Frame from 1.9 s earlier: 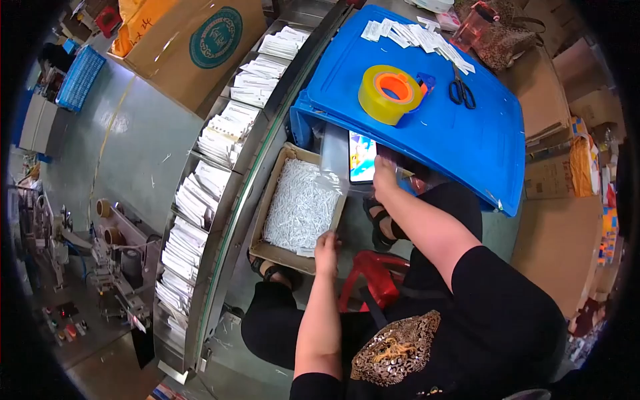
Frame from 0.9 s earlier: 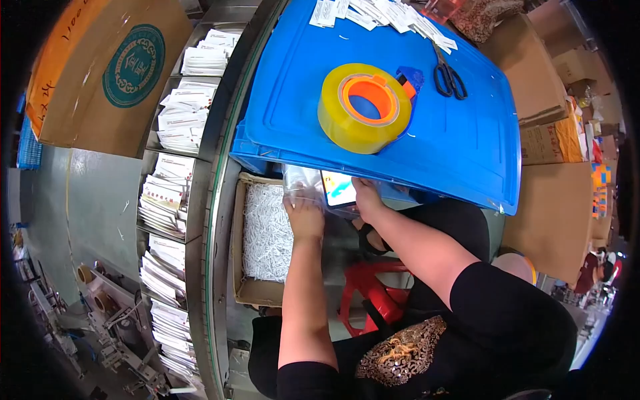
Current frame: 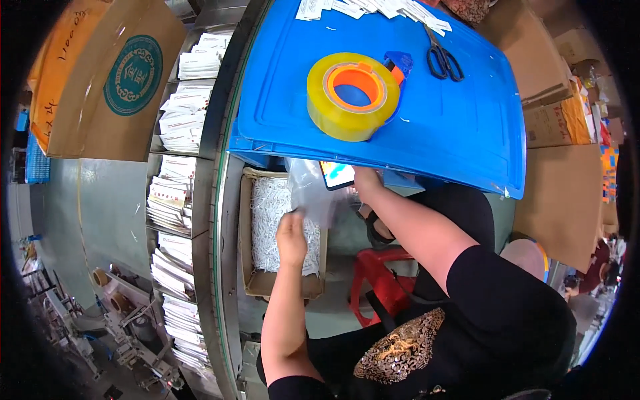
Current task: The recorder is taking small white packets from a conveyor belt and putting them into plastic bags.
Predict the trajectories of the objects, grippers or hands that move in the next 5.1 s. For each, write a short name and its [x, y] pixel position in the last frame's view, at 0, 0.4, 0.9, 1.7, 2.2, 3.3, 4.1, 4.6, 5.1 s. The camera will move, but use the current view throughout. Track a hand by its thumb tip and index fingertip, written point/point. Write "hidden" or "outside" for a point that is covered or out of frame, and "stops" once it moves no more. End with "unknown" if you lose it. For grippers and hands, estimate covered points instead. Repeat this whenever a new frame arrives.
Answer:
clear zip plastic bag: [315, 195] [264, 339] [260, 303] [285, 284] [271, 266] [269, 249] [280, 255] [276, 253] [288, 263]
left hand: [301, 215]/[304, 216] [192, 396]/[202, 376] [212, 329]/[212, 329] [260, 314]/[259, 322] [258, 296]/[258, 291] [290, 273]/[294, 275] [297, 277]/[298, 285] [301, 279]/[303, 288] [289, 286]/[290, 285]
right hand: [350, 163]/[349, 163] [351, 161]/[353, 156] [338, 172]/[342, 148] [293, 264]/[276, 234] [300, 271]/[293, 262] [308, 290]/[289, 266] [307, 282]/[310, 273] [303, 277]/[306, 267] [302, 255]/[302, 246]

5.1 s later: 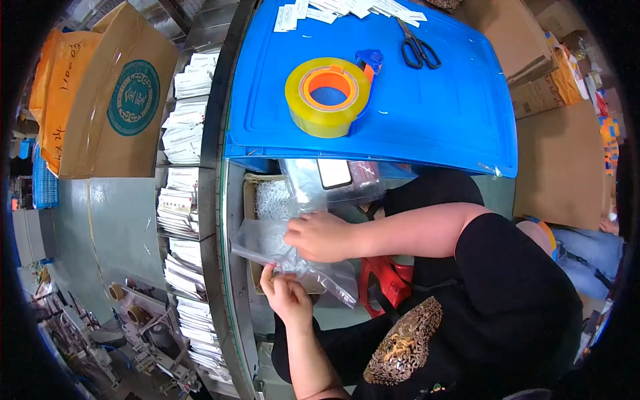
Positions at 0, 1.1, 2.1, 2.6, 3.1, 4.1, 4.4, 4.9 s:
clear zip plastic bag: [288, 256] [292, 244] [295, 256] [304, 282] [309, 276] [321, 278] [315, 280] [309, 283]
left hand: [291, 279]/[292, 277] [280, 269]/[277, 253] [274, 284]/[271, 278] [256, 315]/[257, 306] [291, 314]/[279, 300] [317, 305]/[311, 289] [318, 304]/[310, 288] [326, 306]/[314, 290]
right hand: [301, 248]/[300, 240] [331, 284]/[332, 280] [336, 284]/[338, 281] [366, 294]/[364, 291] outside outside outside outside

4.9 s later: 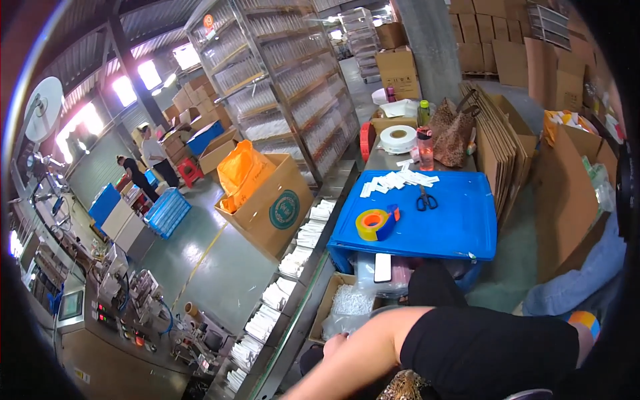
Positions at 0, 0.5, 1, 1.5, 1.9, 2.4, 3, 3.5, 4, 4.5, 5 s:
clear zip plastic bag: [345, 324] [350, 322] [356, 319] [331, 316] [348, 307] [341, 307] [341, 307] [327, 311] [325, 290] [324, 297] [319, 297]
left hand: [349, 342]/[347, 334] [394, 290]/[394, 278] [368, 311]/[363, 299] [348, 327]/[335, 309] [346, 323]/[329, 306] [328, 329]/[306, 313] [335, 332]/[319, 314] [333, 322]/[320, 309] [336, 321]/[332, 312] [337, 315]/[330, 302] [329, 308]/[324, 298]
right hand: outside outside [209, 393]/[211, 386] [364, 319]/[357, 317] [360, 319]/[345, 311] [351, 320]/[338, 315] [347, 320]/[338, 318] [328, 307]/[334, 304] [262, 330]/[267, 304] [261, 329]/[272, 304] [267, 331]/[274, 306]

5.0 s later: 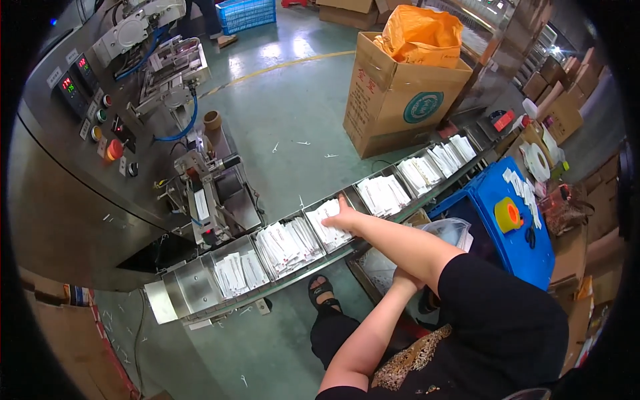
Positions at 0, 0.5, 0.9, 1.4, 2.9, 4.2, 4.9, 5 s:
clear zip plastic bag: [430, 240] [423, 240] [425, 242] [410, 244] [411, 248] [398, 258] stops
bunch of white packets: [326, 220] [325, 222] [324, 219] [333, 208] [397, 267] hidden hidden hidden
left hand: [435, 262]/[431, 244] [437, 260]/[430, 242] [438, 268]/[427, 246] [418, 261]/[412, 245] [438, 293]/[430, 262] [440, 273]/[436, 259] stops
right hand: [322, 223]/[345, 194] [319, 233]/[344, 198] [319, 231]/[340, 200] [334, 222]/[344, 193] [404, 259]/[404, 246] [330, 217]/[346, 202] [317, 231]/[329, 207] [315, 231]/[328, 206]

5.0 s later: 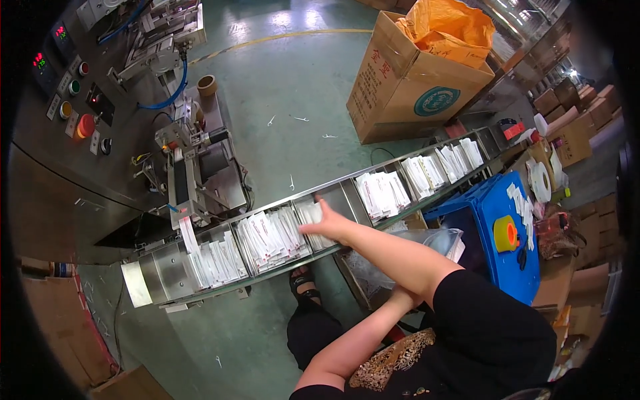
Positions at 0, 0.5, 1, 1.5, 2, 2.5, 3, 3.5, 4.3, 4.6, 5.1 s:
clear zip plastic bag: [390, 260] [397, 263] [398, 259] [400, 256] [402, 260] [406, 256] [391, 262] [395, 262] [401, 261] [398, 258] [405, 256]
bunch of white packets: [314, 222] [371, 208] [383, 260] [382, 270] hidden hidden hidden hidden hidden hidden hidden
small bunch of white packets: hidden [313, 225] [313, 225] [313, 225] [313, 225] [311, 224] [355, 199] hidden hidden hidden hidden
thick stack of white packets: [382, 193] [382, 193] [382, 193] [382, 193] [382, 193] [382, 193] [382, 193] [374, 196] [373, 198] [370, 196] [418, 195]
left hand: [432, 283]/[429, 265] [418, 284]/[409, 256] [420, 296]/[411, 264] [424, 300]/[420, 268] [423, 291]/[416, 259] [422, 280]/[417, 265] [424, 287]/[419, 264] unknown
right hand: [302, 225]/[320, 195] [374, 213]/[376, 176] [386, 273]/[393, 249] [380, 267]/[385, 246] [427, 246]/[425, 248] [304, 220]/[310, 216] [346, 203]/[342, 189] [381, 173]/[391, 170] [364, 200]/[379, 173] [362, 194]/[378, 172] [420, 191]/[423, 168]

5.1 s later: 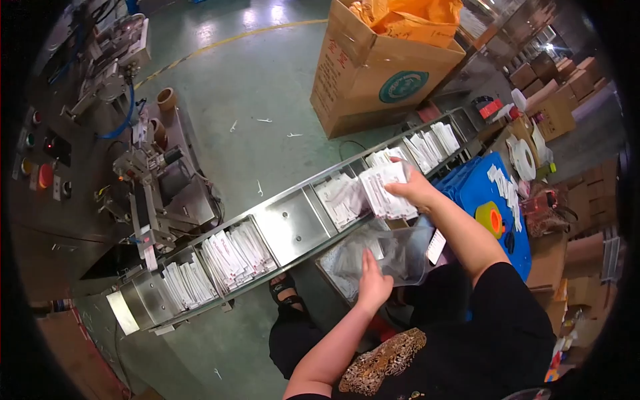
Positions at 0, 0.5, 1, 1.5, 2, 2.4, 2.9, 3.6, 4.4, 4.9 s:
thick stack of white packets: [387, 191] [367, 255] [367, 256] hidden hidden hidden hidden hidden hidden hidden
left hand: [386, 275]/[367, 250] [404, 295]/[392, 263] [406, 299]/[396, 266] [407, 300]/[397, 267] [402, 296]/[393, 264] [400, 290]/[385, 259] [395, 287]/[382, 258] [399, 285]/[388, 255] stops
right hand: [388, 187]/[390, 160] [368, 257]/[377, 238] [369, 261]/[376, 237] [347, 279]/[338, 271] [365, 278]/[358, 273] [379, 274]/[369, 271] [414, 259]/[407, 247] [341, 183]/[333, 168] [336, 190]/[337, 184] [317, 205]/[325, 186]

